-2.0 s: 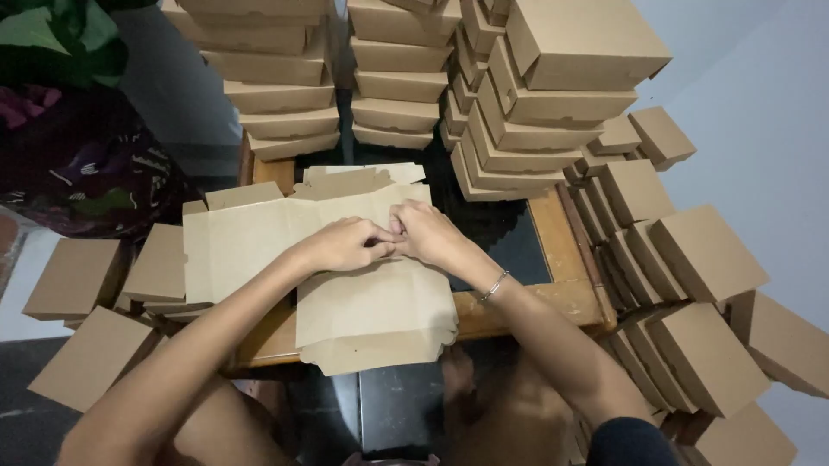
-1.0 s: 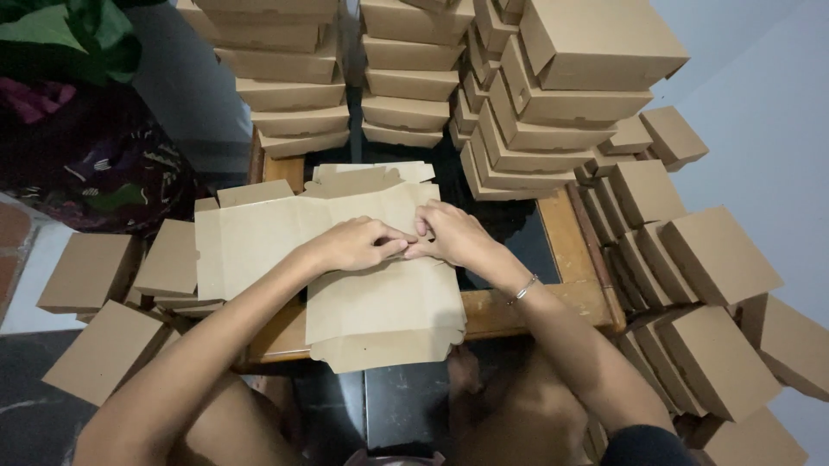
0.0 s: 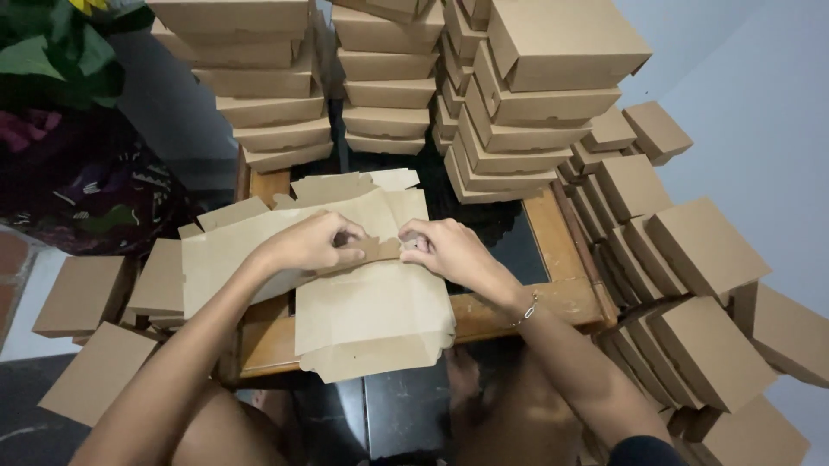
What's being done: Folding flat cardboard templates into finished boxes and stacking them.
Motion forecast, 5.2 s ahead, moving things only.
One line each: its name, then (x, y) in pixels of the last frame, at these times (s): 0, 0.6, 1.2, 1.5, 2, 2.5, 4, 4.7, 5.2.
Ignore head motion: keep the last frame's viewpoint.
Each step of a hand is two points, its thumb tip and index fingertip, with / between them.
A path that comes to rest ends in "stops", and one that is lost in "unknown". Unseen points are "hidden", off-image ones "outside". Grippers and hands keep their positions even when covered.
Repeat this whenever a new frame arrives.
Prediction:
brown cardboard box template: (308, 223) (321, 225) (335, 239) (344, 258) (361, 274) (368, 283) (365, 292) (347, 267) (335, 226)
left hand: (357, 258)/(368, 250) (384, 215)/(390, 200) (400, 227)/(406, 220) (397, 224)/(398, 214) (402, 225)/(399, 210) (397, 221)/(396, 209) (418, 243)/(407, 206) (396, 232)/(405, 203) (393, 234)/(410, 221)
right hand: (403, 261)/(405, 242) (427, 198)/(422, 200) (417, 205)/(427, 178) (396, 217)/(400, 196) (399, 217)/(397, 193) (399, 215)/(396, 193) (407, 211)/(405, 191) (419, 211)/(419, 192) (414, 220)/(415, 206)

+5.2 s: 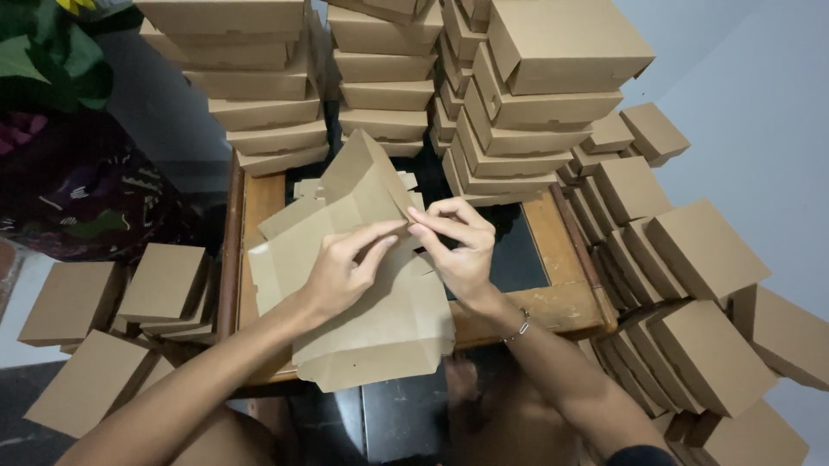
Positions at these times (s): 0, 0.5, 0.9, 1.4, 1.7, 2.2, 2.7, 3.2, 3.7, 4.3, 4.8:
brown cardboard box template: (330, 230) (329, 217) (327, 217) (321, 207) (312, 202) (307, 227) (288, 234) (326, 198) (332, 198) stops
left hand: (390, 237)/(407, 224) (382, 238)/(402, 227) (381, 239)/(404, 230) (378, 239)/(406, 232) (382, 240)/(406, 234) (398, 270)/(400, 250) (350, 193)/(366, 210) (386, 219)/(389, 226) (388, 218)/(391, 221) (386, 223)/(380, 223) (384, 224)/(378, 221)
right hand: (411, 222)/(412, 208) (413, 227)/(410, 221) (407, 232)/(404, 226) (397, 243)/(402, 225) (400, 233)/(405, 216) (411, 214)/(417, 193) (393, 246)/(397, 210) (405, 219)/(400, 199) (397, 223)/(401, 206) (395, 223)/(411, 214) (401, 217)/(418, 214)

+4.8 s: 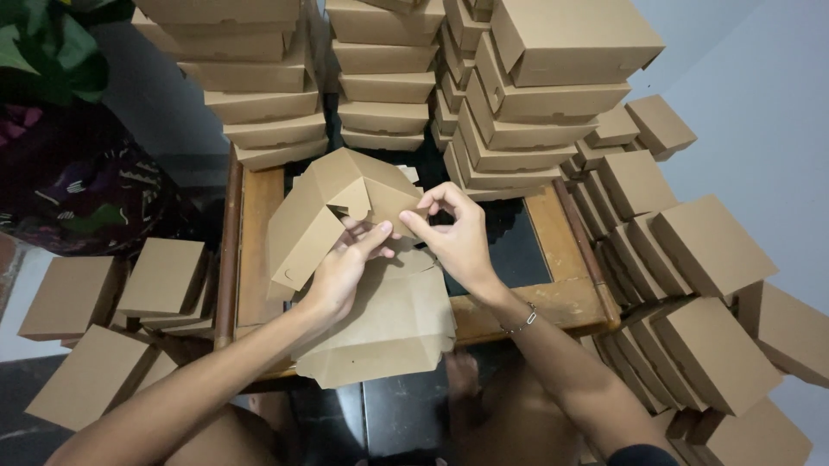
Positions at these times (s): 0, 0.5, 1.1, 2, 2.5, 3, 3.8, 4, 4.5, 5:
brown cardboard box template: (337, 198) (339, 197) (333, 193) (335, 182) (328, 184) (330, 184) (342, 184) (329, 187) (326, 221) (314, 226)
left hand: (387, 221)/(381, 218) (390, 224)/(384, 217) (381, 208)/(383, 200) (372, 205)/(380, 221) (372, 228)/(379, 242) (376, 234)/(383, 248) (386, 230)/(392, 236) (386, 230)/(393, 220) (375, 224)/(379, 210) (382, 215)/(385, 238)
right hand: (405, 214)/(422, 211) (408, 211)/(425, 205) (410, 210)/(414, 187) (407, 230)/(405, 221) (415, 230)/(402, 237) (407, 233)/(395, 240) (417, 214)/(418, 181) (409, 217)/(394, 197) (396, 225)/(385, 198) (406, 219)/(406, 178)

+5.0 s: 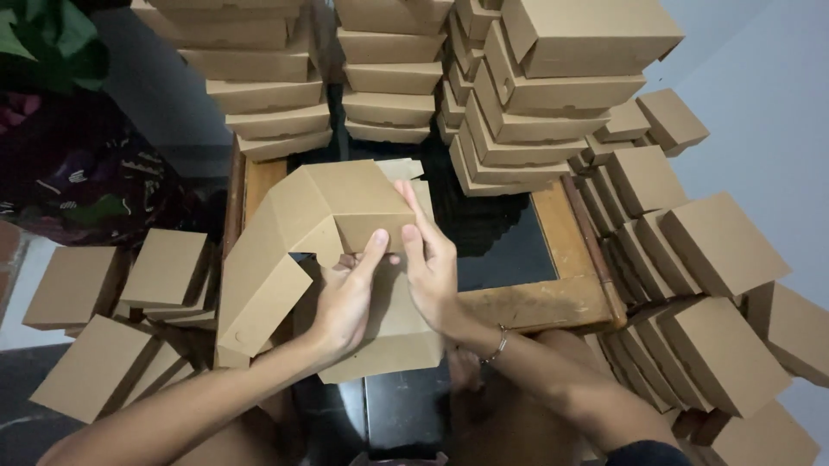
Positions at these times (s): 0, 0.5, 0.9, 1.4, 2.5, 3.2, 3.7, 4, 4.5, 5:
brown cardboard box template: (313, 230) (334, 214) (329, 216) (332, 213) (335, 222) (356, 219) (360, 218) (363, 217) stops
left hand: (383, 219)/(385, 241) (365, 213)/(396, 239) (383, 242)/(388, 227) (394, 215)/(334, 245) (407, 262)/(392, 247) (400, 239)/(388, 228) (395, 231)/(392, 221) stops
right hand: (407, 222)/(407, 180) (410, 228)/(413, 177) (417, 228)/(418, 182) (383, 240)/(412, 188) (402, 226)/(401, 226) (406, 227)/(414, 221) (412, 227)/(422, 222) (415, 223)/(425, 219) (416, 220)/(428, 218) (420, 218)/(432, 216)

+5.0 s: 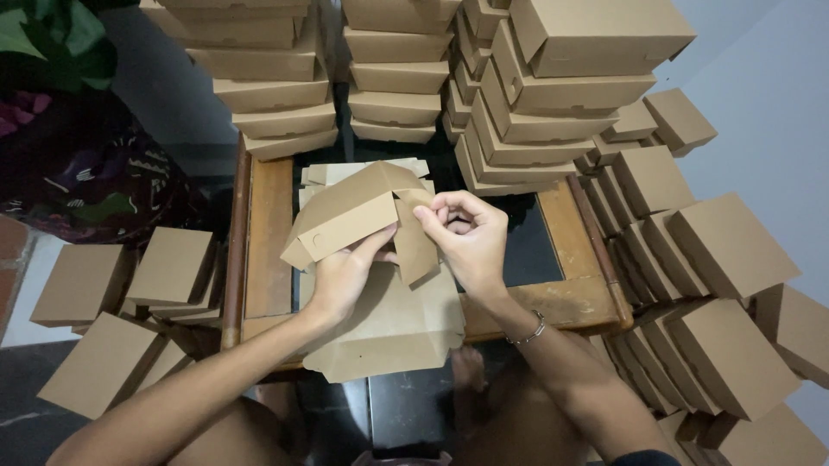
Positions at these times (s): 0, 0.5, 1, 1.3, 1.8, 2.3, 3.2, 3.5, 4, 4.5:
brown cardboard box template: (365, 214) (363, 216) (365, 224) (363, 224) (367, 226) (368, 223) (364, 224) (364, 226) (345, 223) (370, 194)
left hand: (392, 228)/(392, 215) (388, 232)/(381, 210) (387, 234)/(391, 228) (389, 230)/(401, 231) (391, 238)/(397, 227) (400, 231)/(414, 244) (394, 232)/(406, 230) (388, 233)/(398, 234) (354, 197)/(366, 187) (379, 228)/(395, 185)
right hand: (416, 213)/(428, 210) (433, 201)/(437, 193) (417, 212)/(415, 199) (407, 221)/(410, 204) (405, 224)/(412, 207) (399, 220)/(408, 210) (403, 220)/(405, 208) (400, 219)/(402, 209) (347, 300)/(369, 193) (458, 184)/(449, 181)

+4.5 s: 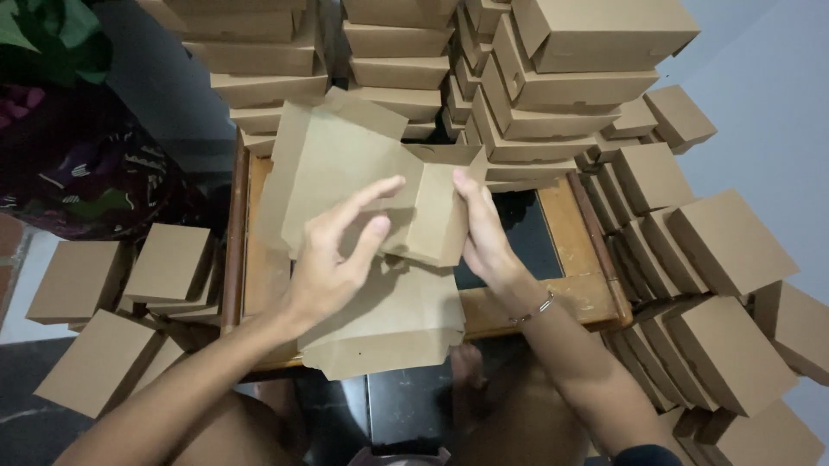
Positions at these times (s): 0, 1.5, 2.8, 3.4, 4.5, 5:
brown cardboard box template: (373, 184) (351, 205) (374, 264) (371, 263) (369, 186) (378, 179)
left hand: (381, 218)/(398, 174) (360, 193)/(357, 176) (396, 250)/(379, 268) (403, 231)/(392, 251) (401, 225)/(402, 207) (392, 223)/(394, 206)
right hand: (462, 176)/(454, 172) (394, 215)/(397, 186) (388, 231)/(393, 205) (401, 217)/(400, 182) (406, 221)/(424, 207) (414, 212)/(434, 205)

